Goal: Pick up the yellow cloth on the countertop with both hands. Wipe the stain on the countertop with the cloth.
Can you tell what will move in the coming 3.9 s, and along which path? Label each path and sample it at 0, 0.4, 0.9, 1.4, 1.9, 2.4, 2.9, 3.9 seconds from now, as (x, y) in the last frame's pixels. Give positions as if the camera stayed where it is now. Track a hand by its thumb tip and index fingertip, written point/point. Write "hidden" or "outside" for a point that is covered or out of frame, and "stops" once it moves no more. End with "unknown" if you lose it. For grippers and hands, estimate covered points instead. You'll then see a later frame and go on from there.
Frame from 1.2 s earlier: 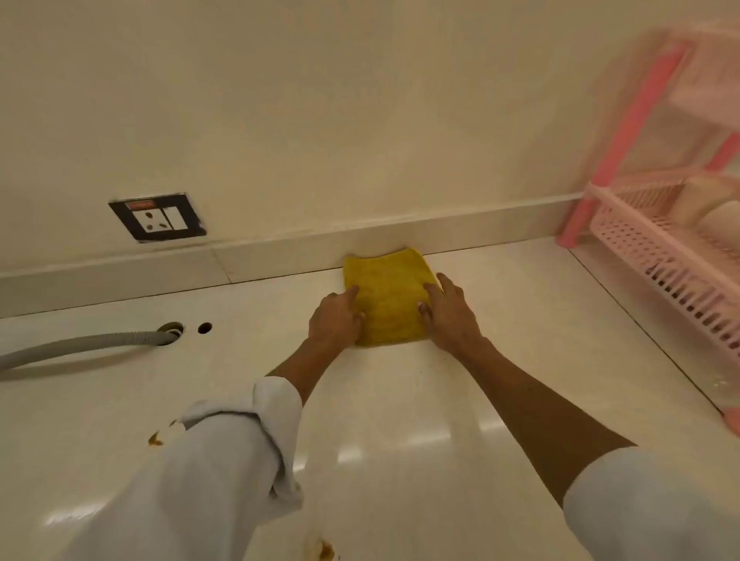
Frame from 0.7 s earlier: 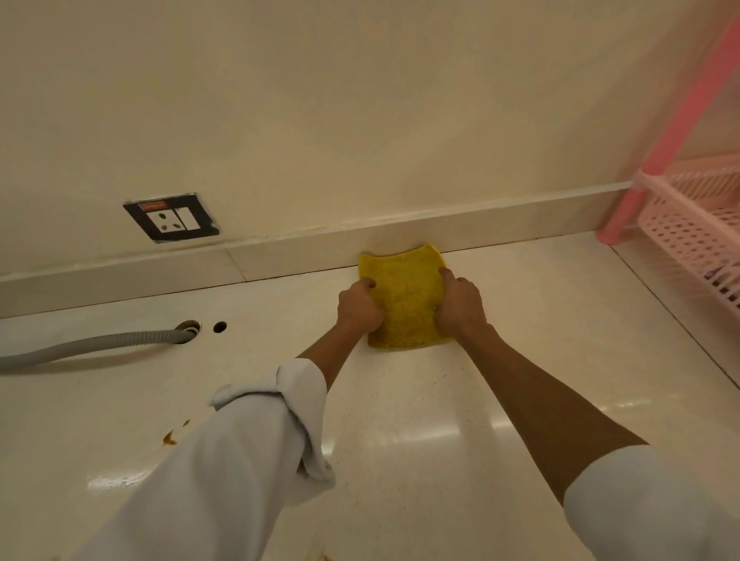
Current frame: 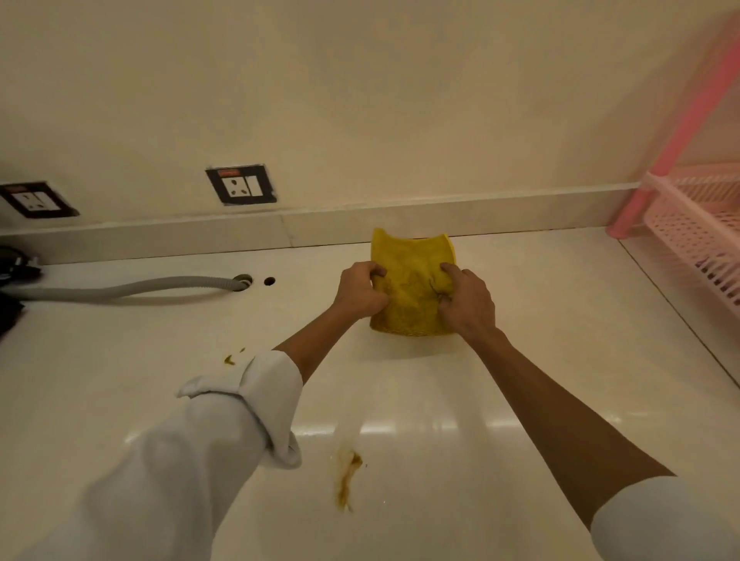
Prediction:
yellow cloth: (413, 285) (380, 353) (356, 468) (357, 468) (365, 458) (341, 410) (296, 362) (108, 424)
left hand: (384, 301)/(382, 272) (343, 372)/(343, 337) (314, 498)/(310, 458) (129, 542)/(114, 488) outside/(40, 531) outside/(51, 526) outside/(48, 524) outside/(7, 537)
right hand: (444, 297)/(445, 266) (414, 366)/(416, 328) (380, 476)/(403, 436) (322, 458)/(350, 419) (310, 453)/(350, 410) (293, 412)/(330, 376) (251, 364)/(278, 331) (49, 446)/(81, 397)

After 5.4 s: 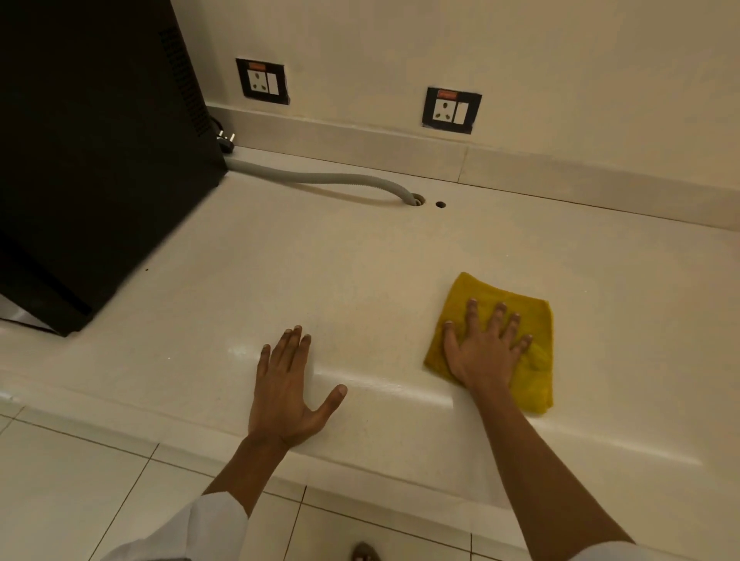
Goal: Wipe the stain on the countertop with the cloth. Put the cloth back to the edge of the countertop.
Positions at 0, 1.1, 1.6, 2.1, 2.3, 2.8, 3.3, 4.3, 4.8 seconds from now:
yellow cloth: (495, 344) (314, 295) (283, 351) (374, 402) (438, 407) (492, 379) (488, 380) (589, 280) (625, 239)
left hand: (341, 384)/(308, 337) (206, 362)/(199, 309) (225, 371)/(229, 316) (333, 383)/(344, 345) (344, 384)/(345, 343) (348, 388)/(346, 343) (461, 363)/(449, 321) (558, 283)/(555, 236) (590, 241)/(584, 205)
right hand: (450, 324)/(478, 302) (269, 286)/(300, 262) (230, 343)/(266, 309) (336, 384)/(363, 352) (396, 387)/(424, 357) (446, 360)/(472, 334) (523, 383)/(558, 362) (647, 271)/(671, 251) (680, 226)/(675, 210)

